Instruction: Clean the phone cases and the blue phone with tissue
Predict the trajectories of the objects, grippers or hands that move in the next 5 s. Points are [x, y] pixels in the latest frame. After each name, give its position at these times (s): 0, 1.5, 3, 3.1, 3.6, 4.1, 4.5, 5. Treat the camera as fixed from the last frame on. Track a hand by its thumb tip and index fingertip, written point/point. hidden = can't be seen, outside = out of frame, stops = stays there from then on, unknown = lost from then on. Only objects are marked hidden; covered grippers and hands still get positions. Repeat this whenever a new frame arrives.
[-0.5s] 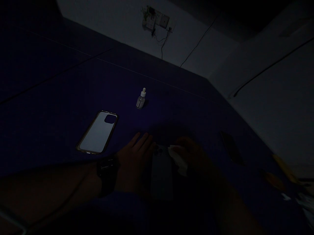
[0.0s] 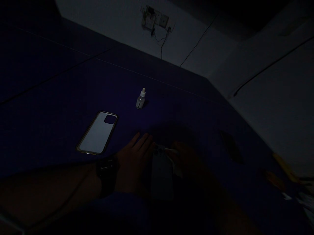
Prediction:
white tissue: [174, 159] [172, 159] [169, 150] [169, 152] [168, 153] [167, 158] [169, 153] [171, 154]
left hand: [153, 191]/[155, 145] [151, 194]/[155, 146] [154, 196]/[155, 146] [154, 196]/[155, 146] [154, 191]/[155, 145] [154, 189]/[154, 145] [155, 188]/[154, 145] [156, 181]/[155, 145]
right hand: [166, 148]/[170, 153] [165, 150]/[168, 154] [172, 159]/[162, 149] [173, 161]/[162, 152] [171, 164]/[161, 154] [171, 165]/[161, 156] [173, 161]/[162, 152] [175, 162]/[164, 154]

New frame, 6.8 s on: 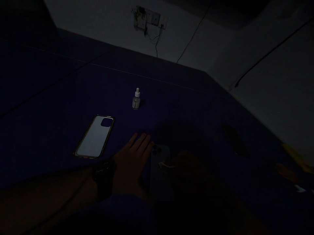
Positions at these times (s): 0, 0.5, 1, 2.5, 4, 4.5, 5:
white tissue: [165, 166] [165, 161] [166, 151] [169, 149] [165, 147] [164, 161] [163, 160]
left hand: [156, 198]/[154, 146] [157, 200]/[154, 145] [156, 199]/[153, 145] [157, 201]/[154, 146] [156, 199]/[154, 145] [155, 188]/[154, 144] [147, 155]/[155, 143]
right hand: [173, 169]/[161, 163] [173, 166]/[162, 162] [175, 163]/[162, 153] [177, 162]/[164, 155] [173, 157]/[161, 150] [174, 166]/[160, 163] [172, 166]/[157, 162]

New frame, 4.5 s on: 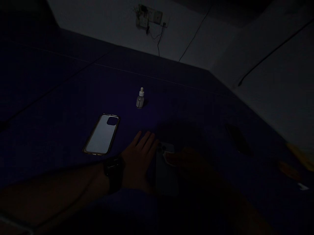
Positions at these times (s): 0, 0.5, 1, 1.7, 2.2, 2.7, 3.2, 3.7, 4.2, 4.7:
blue phone: [167, 168] [167, 168] [167, 168] [167, 168] [167, 168] [162, 163] [156, 165] [158, 163] stops
white tissue: [168, 158] [168, 157] [160, 181] [165, 159] [172, 167] [146, 181] [185, 155] [171, 158] [167, 158] [175, 160]
left hand: [160, 184]/[158, 142] [151, 153]/[159, 141] [153, 158]/[159, 141] [155, 170]/[160, 141] [157, 179]/[160, 143] [148, 164]/[163, 154] [152, 178]/[162, 151] [158, 180]/[161, 154] [158, 178]/[161, 154] [158, 176]/[161, 153]
right hand: [179, 163]/[165, 160] [176, 163]/[162, 159] [172, 187]/[156, 180] [175, 169]/[162, 162] [184, 181]/[169, 170] [161, 211]/[155, 191] [184, 160]/[178, 153] [174, 167]/[166, 163] [171, 167]/[164, 167] [176, 174]/[168, 173]

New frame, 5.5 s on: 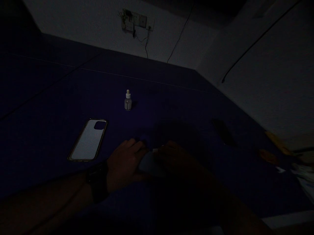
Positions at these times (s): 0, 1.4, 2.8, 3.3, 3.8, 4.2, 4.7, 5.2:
white tissue: [156, 151] [161, 153] [170, 165] [169, 167] [167, 168] [163, 165] [166, 164] [156, 155]
right hand: [158, 162]/[158, 167] [167, 156]/[156, 155] [169, 173]/[160, 159] [176, 183]/[160, 172] [174, 179]/[160, 168] [170, 176]/[155, 168] [171, 174]/[155, 168] [158, 170]/[151, 163]

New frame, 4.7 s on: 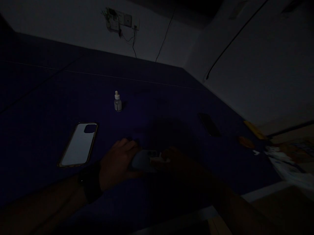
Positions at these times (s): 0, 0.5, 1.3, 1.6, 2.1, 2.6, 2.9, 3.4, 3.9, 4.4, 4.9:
white tissue: [159, 159] [147, 152] [148, 153] [149, 152] [154, 150] [157, 153] [156, 153] [154, 154] [158, 155] [158, 147] [159, 116]
left hand: [142, 173]/[144, 152] [142, 171]/[143, 152] [144, 172]/[144, 152] [144, 172]/[144, 152] [143, 173]/[144, 152] [143, 173]/[144, 152] [143, 172]/[143, 152] [144, 173]/[144, 153] [144, 174]/[144, 152] [144, 174]/[143, 152] [147, 180]/[143, 141]
right hand: [164, 167]/[149, 164] [151, 166]/[145, 160] [157, 163]/[146, 154] [158, 163]/[147, 154] [162, 159]/[151, 152] [163, 160]/[151, 153] [162, 159]/[150, 156] [159, 161]/[147, 158] [167, 166]/[154, 159] [165, 154]/[153, 148] [160, 117]/[158, 111]

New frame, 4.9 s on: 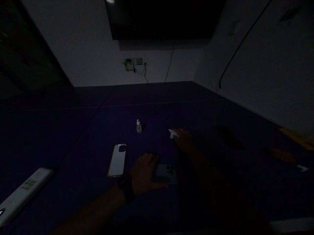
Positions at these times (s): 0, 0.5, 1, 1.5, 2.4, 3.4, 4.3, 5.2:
blue phone: [163, 174] [160, 174] [160, 174] [160, 174] [153, 172] [155, 171] [156, 173] [157, 176]
clear phone case: [118, 160] [118, 160] [117, 162] [121, 158] [129, 164] [153, 173] [155, 173] [157, 176]
white tissue: [173, 134] [154, 130] [156, 132] stops
left hand: [169, 192]/[162, 158] [144, 165]/[140, 150] [112, 176]/[121, 166] [127, 167]/[116, 153] [131, 179]/[122, 157] [160, 191]/[148, 169] [158, 182]/[148, 163] [148, 165]/[149, 159]
right hand: [175, 135]/[172, 129] [154, 132]/[152, 127] [171, 152]/[167, 146] [176, 181]/[174, 161] [164, 165]/[150, 153] unknown

